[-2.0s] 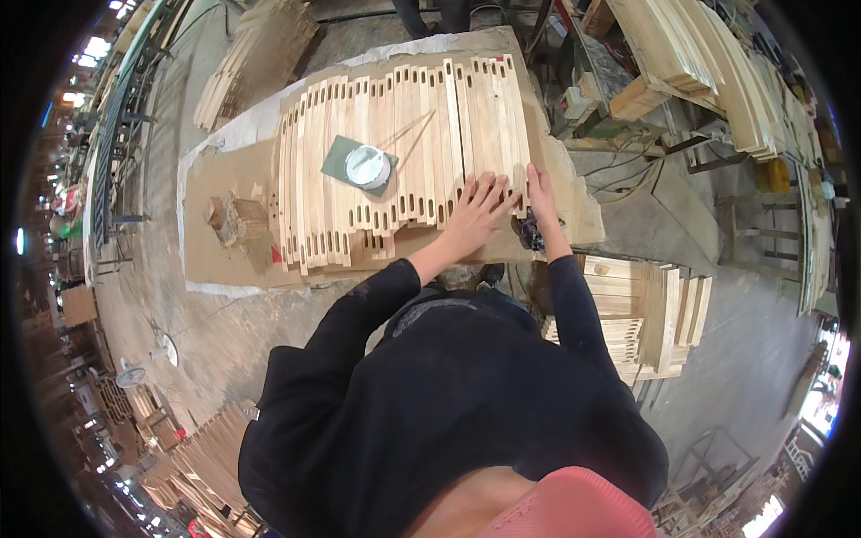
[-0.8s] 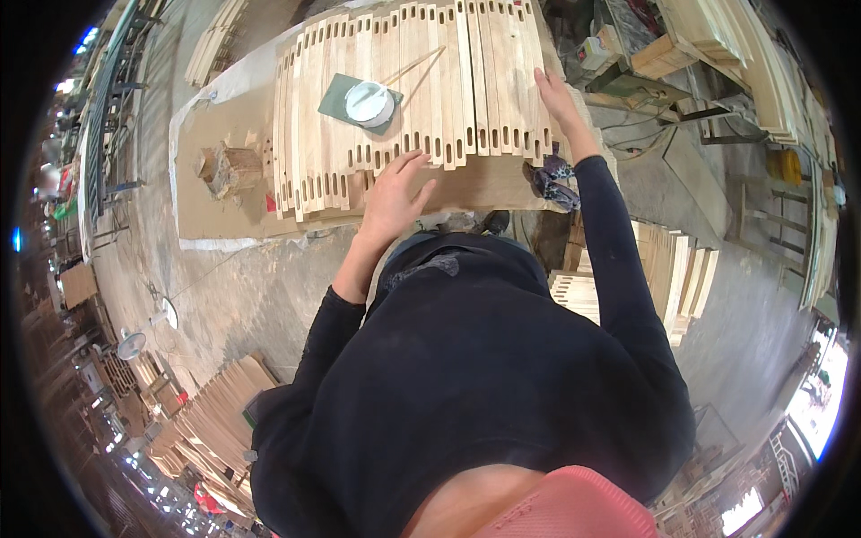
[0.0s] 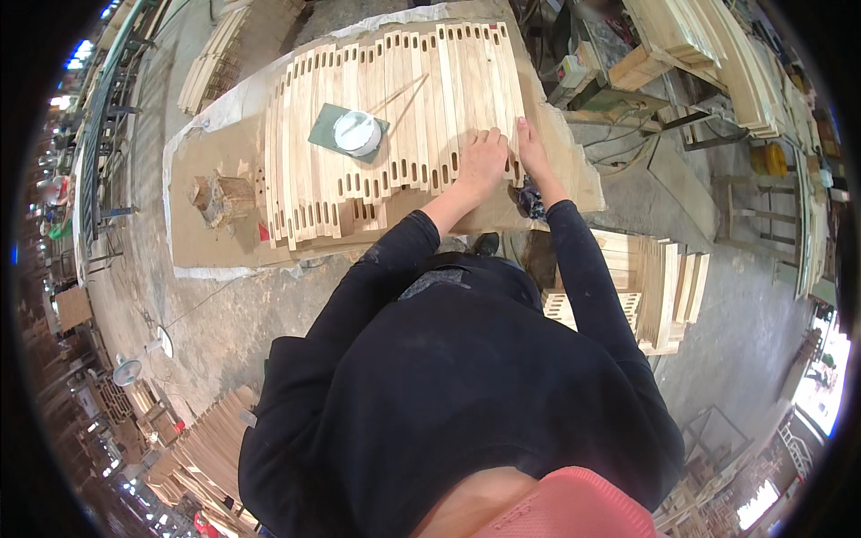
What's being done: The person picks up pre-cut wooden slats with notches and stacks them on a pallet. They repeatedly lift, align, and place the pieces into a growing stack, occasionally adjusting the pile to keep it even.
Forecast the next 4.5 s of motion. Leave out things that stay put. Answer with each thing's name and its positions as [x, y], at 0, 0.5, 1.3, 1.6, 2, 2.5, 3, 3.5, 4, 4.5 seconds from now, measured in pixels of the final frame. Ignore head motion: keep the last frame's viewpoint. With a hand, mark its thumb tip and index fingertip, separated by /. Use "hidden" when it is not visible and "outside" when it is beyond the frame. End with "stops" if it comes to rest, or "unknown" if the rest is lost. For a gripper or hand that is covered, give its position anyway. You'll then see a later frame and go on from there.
left hand: [508, 152]/[503, 148] [502, 144]/[501, 142] [433, 203]/[428, 182] [408, 234]/[400, 215] [404, 235]/[398, 231] [406, 255]/[415, 244] [487, 302]/[502, 289] [540, 347]/[549, 339] [506, 333]/[511, 323] [504, 334]/[509, 325]
right hand: [519, 115]/[515, 112] [514, 116]/[516, 112] [590, 51]/[576, 61] [533, 70]/[510, 80] [572, 115]/[559, 123] [520, 302]/[525, 306] [520, 322]/[521, 322] [543, 361]/[541, 363] [543, 339]/[543, 361] [563, 332]/[562, 348]

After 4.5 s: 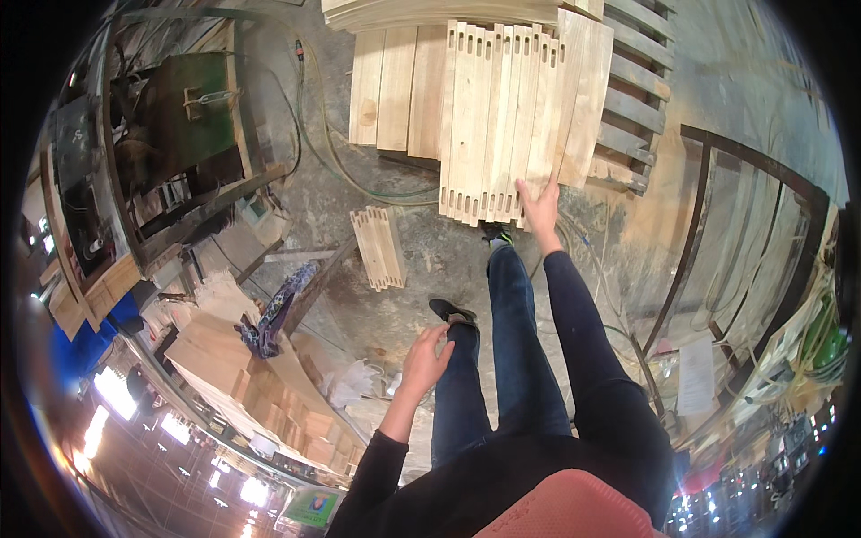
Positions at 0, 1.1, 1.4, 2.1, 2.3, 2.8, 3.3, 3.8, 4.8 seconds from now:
bundle of curved slotted slats: [541, 124] [564, 123] [572, 203] [248, 458] [246, 482] [295, 463] [299, 433] [301, 430] [302, 464]
left hand: [451, 343]/[447, 326] [443, 350]/[436, 334] [479, 319]/[465, 292] [303, 500]/[248, 484] [287, 508]/[260, 500] [292, 472]/[288, 459] [292, 444]/[293, 433] [296, 443]/[298, 430] [395, 482]/[382, 474]
right hand: [518, 178]/[555, 169] [539, 142]/[590, 120] [592, 194]/[582, 187] [277, 481]/[259, 417] [260, 495]/[249, 460] [297, 475]/[270, 452] [311, 467]/[294, 460] [325, 456]/[322, 444] [459, 462]/[451, 448]

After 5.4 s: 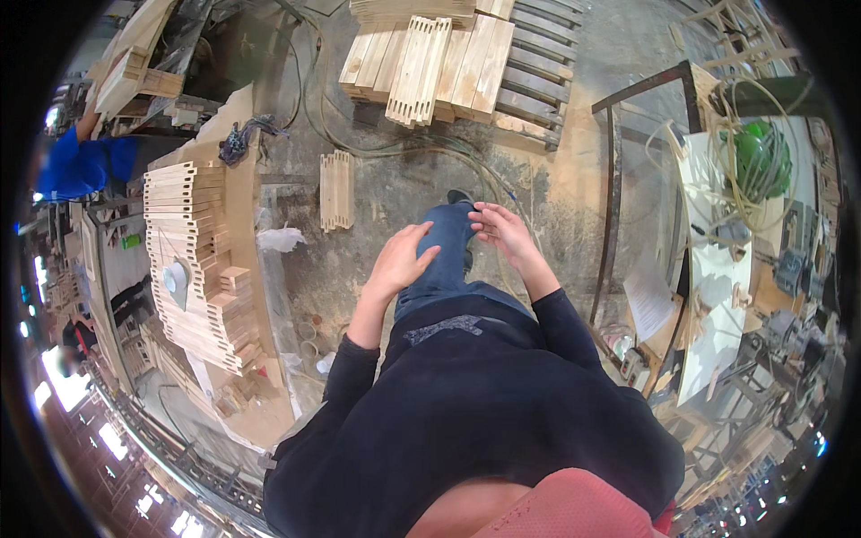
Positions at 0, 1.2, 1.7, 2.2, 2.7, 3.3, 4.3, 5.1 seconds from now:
bundle of curved slotted slats: [492, 65] [491, 78] [495, 80] [529, 95] [528, 91] [530, 91] [530, 91] [535, 101]
left hand: [437, 249]/[430, 223] [485, 103]/[486, 108] [495, 105]/[497, 110] [528, 115]/[509, 105] [530, 113]/[512, 85] [533, 94]/[514, 76] [533, 94]/[516, 66] [532, 92]/[531, 92]
right hand: [486, 209]/[477, 204] [499, 69]/[499, 74] [495, 68]/[492, 72] [538, 97]/[528, 95] [574, 94]/[570, 96] [558, 110]/[555, 108] [555, 111]/[552, 108] [550, 101]/[538, 99]

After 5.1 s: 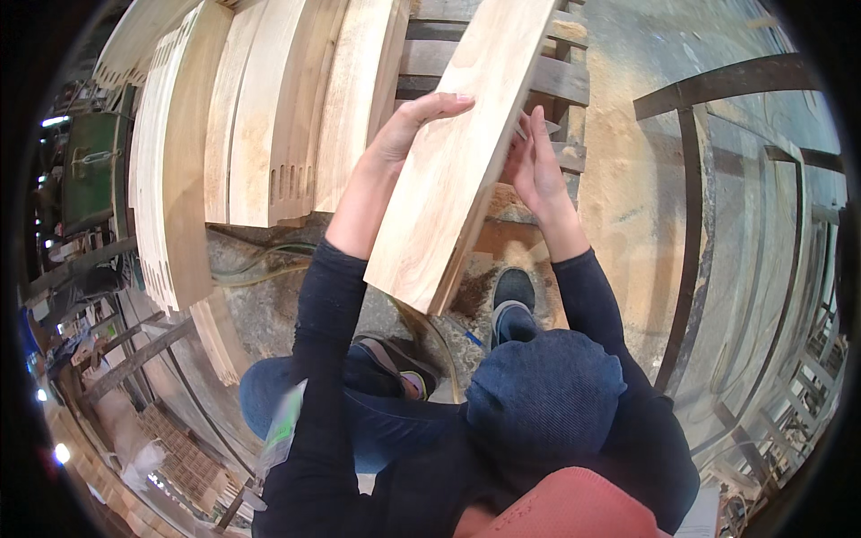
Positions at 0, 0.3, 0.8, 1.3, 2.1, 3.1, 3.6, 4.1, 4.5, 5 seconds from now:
bundle of curved slotted slats: [464, 141] [497, 135] [476, 140] [476, 112] [77, 239] [128, 194] stops
bundle of curved slotted slats: [361, 87] [361, 87] [361, 87] [361, 87] [361, 87] [361, 87] [366, 91] [387, 88] [431, 154] [429, 101]
left hand: [467, 96]/[475, 92] [471, 85]/[486, 96] [488, 132]/[452, 88] [506, 130]/[438, 74] [74, 223]/[54, 201] [229, 190]/[190, 144] [196, 238]/[165, 211] [264, 221]/[222, 175] [441, 128]/[433, 121] [454, 134]/[383, 54]
right hand: [538, 111]/[506, 106] [535, 89]/[510, 80] [526, 106]/[519, 92] [558, 126]/[528, 115] [503, 138]/[511, 124] [386, 113]/[410, 82] [352, 144]/[398, 124] [390, 121]/[395, 118] [448, 201]/[430, 196] [488, 148]/[475, 145]

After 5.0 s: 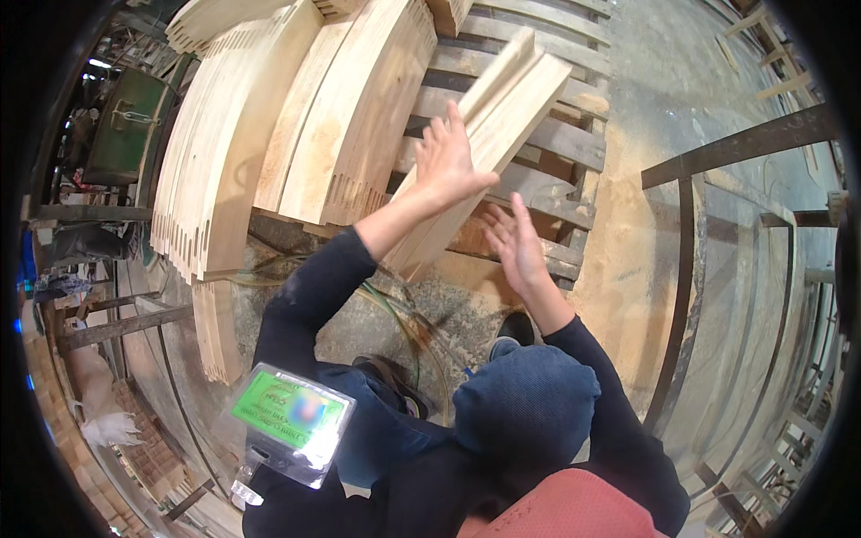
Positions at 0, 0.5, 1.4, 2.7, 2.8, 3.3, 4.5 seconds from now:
bundle of curved slotted slats: [474, 148] [468, 153] [463, 144] [465, 202] [464, 201] [480, 197] [578, 157]
left hand: [488, 180]/[443, 100] [475, 170]/[438, 103] [472, 156]/[439, 101] [489, 208]/[456, 146] [496, 218]/[454, 143] [497, 158]/[496, 157] [482, 180]/[485, 160]
right hand: [516, 196]/[502, 194] [525, 215]/[512, 206] [527, 215]/[513, 205] [505, 184]/[511, 174] [509, 182]/[511, 174] [514, 164]/[490, 157] [577, 155]/[615, 120]

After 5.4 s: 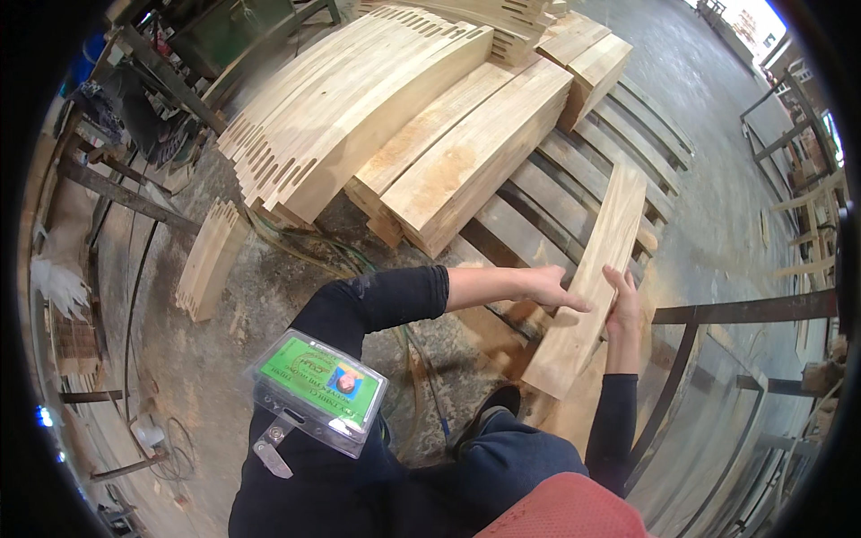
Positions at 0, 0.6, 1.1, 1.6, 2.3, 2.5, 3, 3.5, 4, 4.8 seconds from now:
bundle of curved slotted slats: [592, 280] [486, 189] [253, 40] [297, 70] [291, 63] [296, 60] [260, 71] stops
bundle of curved slotted slats: [482, 141] [482, 141] [482, 141] [482, 141] [482, 141] [482, 141] [482, 141] [466, 167] [479, 162] [579, 222]
left hand: [588, 313]/[567, 281] [541, 186]/[482, 130] [269, 43]/[250, 12] [318, 52]/[302, 46] [300, 60]/[283, 57] [307, 57]/[293, 55] [414, 166]/[430, 164] [425, 197]/[425, 202] [451, 204]/[439, 208] [522, 307]/[494, 237]
right hand: [610, 266]/[616, 255] [593, 156]/[539, 132] [427, 146]/[450, 113] [437, 152]/[452, 120] [432, 153]/[446, 121] [434, 155]/[449, 124] [446, 130]/[464, 106] [483, 139]/[504, 153] [507, 126]/[507, 145] [625, 212]/[601, 205]

